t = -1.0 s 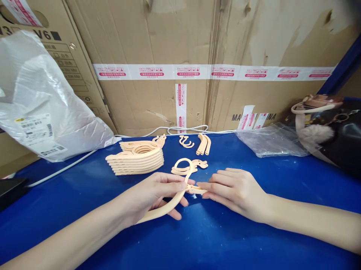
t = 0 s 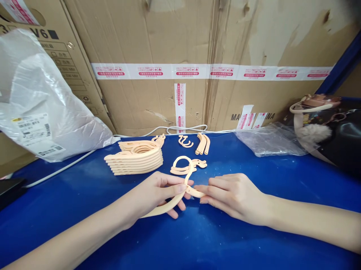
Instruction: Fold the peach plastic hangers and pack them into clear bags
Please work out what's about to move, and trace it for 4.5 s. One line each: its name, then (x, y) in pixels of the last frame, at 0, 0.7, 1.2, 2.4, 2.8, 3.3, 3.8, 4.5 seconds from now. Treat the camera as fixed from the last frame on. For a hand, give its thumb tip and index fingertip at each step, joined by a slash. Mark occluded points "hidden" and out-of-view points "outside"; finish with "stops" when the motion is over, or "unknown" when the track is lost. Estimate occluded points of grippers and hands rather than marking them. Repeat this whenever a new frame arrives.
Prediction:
peach folding hanger: (187, 188) (189, 189) (189, 190) (189, 196) (190, 196) (193, 198) (216, 178) (215, 169)
peach hanger clip piece: (195, 163) (195, 163) (195, 163) (195, 163) (195, 163) (195, 163) (195, 163) (183, 168)
left hand: (196, 186)/(196, 197) (195, 197)/(197, 198) (194, 195)/(197, 199) (190, 201)/(186, 208) (190, 202)/(190, 206) (192, 204)/(193, 206) (193, 199)/(197, 197) (186, 193)/(186, 173)
right hand: (204, 199)/(201, 194) (203, 190)/(205, 182) (204, 190)/(206, 179) (204, 197)/(206, 187) (205, 198)/(208, 188) (206, 199)/(204, 185) (213, 163)/(211, 163) (219, 163)/(210, 161)

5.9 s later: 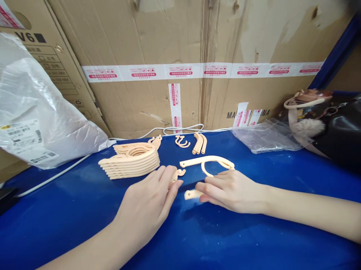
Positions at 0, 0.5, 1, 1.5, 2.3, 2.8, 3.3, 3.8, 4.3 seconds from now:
peach folding hanger: (214, 171) (215, 167) (216, 167) (215, 168) (211, 171) (211, 170) (211, 169) (207, 165) (202, 178)
peach hanger clip piece: (175, 178) (183, 182) (181, 189) (185, 192) hidden hidden hidden hidden hidden
left hand: (178, 180)/(177, 179) (180, 185)/(182, 190) (187, 194)/(184, 190) (187, 196)/(180, 195) (182, 195)/(175, 195) (184, 195)/(179, 195) (190, 200)/(185, 203) (184, 193)/(181, 192) (186, 202)/(179, 202)
right hand: (202, 199)/(197, 190) (202, 192)/(193, 182) (203, 194)/(194, 182) (205, 197)/(194, 186) (203, 195)/(191, 186) (202, 197)/(191, 186) (203, 199)/(190, 188) (205, 185)/(202, 183) (203, 172)/(200, 175)

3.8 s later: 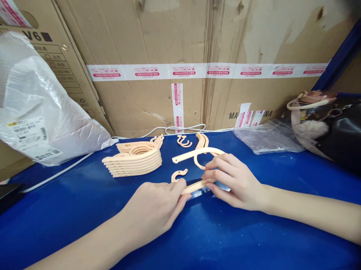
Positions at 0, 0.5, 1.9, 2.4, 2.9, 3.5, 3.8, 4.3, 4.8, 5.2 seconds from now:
peach folding hanger: (210, 165) (205, 177) (210, 178) (210, 178) (208, 177) (207, 192) (206, 192) (207, 200) (212, 209) (202, 212)
peach hanger clip piece: hidden hidden (202, 187) hidden hidden hidden hidden hidden (187, 189) (191, 188)
peach hanger clip piece: (177, 175) (177, 175) (177, 175) (177, 175) (177, 175) (177, 175) (177, 175) (177, 175) (172, 177) (212, 148)
left hand: (187, 192)/(184, 191) (189, 201)/(181, 201) (192, 201)/(200, 201) (196, 217)/(206, 212) (195, 208)/(199, 198) (197, 221)/(205, 209) (194, 223)/(210, 209) (197, 227)/(207, 219) (199, 215)/(207, 210) (192, 193)/(186, 193)
right hand: (208, 184)/(205, 182) (206, 171)/(202, 174) (204, 170)/(200, 170) (204, 170)/(201, 170) (205, 170)/(198, 168) (205, 186)/(199, 187) (204, 188)/(193, 186) (200, 173)/(194, 173) (183, 170)/(185, 170) (217, 133)/(216, 136)

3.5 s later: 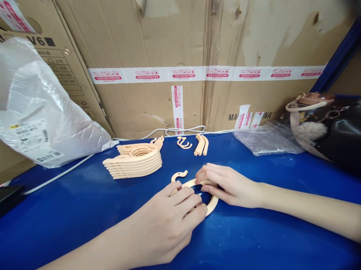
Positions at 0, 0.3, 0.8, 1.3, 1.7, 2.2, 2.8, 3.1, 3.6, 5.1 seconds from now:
peach folding hanger: (206, 194) (206, 194) (206, 201) (211, 211) (201, 214) (185, 197) (184, 191) (178, 188) (179, 187) (183, 189)
peach hanger clip piece: hidden hidden hidden (186, 191) (190, 189) (189, 183) hidden hidden hidden (191, 181)
peach hanger clip piece: (177, 177) (177, 177) (177, 177) (172, 179) (211, 150) (210, 162) (210, 177) (207, 179) (211, 183) (217, 196)
left hand: (197, 222)/(205, 211) (194, 224)/(209, 211) (196, 229)/(207, 221) (199, 217)/(207, 211) (191, 195)/(186, 195) (173, 185)/(178, 187) (195, 199)/(196, 187) (196, 200)/(195, 198) (196, 195)/(197, 193) (199, 201)/(201, 207)
right hand: (205, 187)/(199, 189) (204, 190)/(193, 188) (200, 175)/(193, 175) (183, 172)/(185, 171) (217, 135)/(216, 138) (213, 180)/(208, 182) (212, 179)/(210, 184) (211, 181)/(211, 191) (210, 186)/(210, 195) (212, 199)/(208, 192)

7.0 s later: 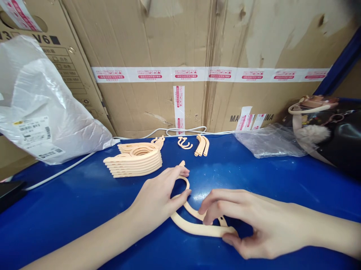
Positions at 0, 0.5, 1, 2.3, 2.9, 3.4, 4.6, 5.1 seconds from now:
peach folding hanger: (187, 208) (190, 198) (198, 198) (201, 189) (200, 188) (134, 138) (135, 148) (135, 148)
peach hanger clip piece: (217, 219) (209, 196) (203, 179) (185, 197) (188, 195) hidden hidden hidden
left hand: (188, 189)/(190, 174) (176, 185)/(192, 176) (180, 192)/(199, 183) (200, 213)/(199, 173) (199, 209)/(199, 170) (132, 147)/(133, 129) (134, 155)/(135, 136) (124, 157)/(125, 138)
right hand: (233, 237)/(207, 230) (226, 196)/(207, 202) (214, 194)/(208, 190) (214, 186)/(214, 191) (215, 175)/(216, 191) (214, 204)/(199, 181) stops

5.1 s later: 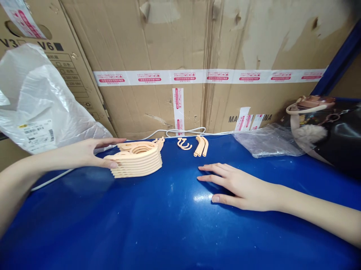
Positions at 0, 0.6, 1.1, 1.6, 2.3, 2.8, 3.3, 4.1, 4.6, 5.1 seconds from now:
pair of peach hanger arms: (206, 146) (206, 146) (206, 146) (206, 146) (206, 146) (206, 146) (206, 146) (204, 146) (209, 147) (213, 148)

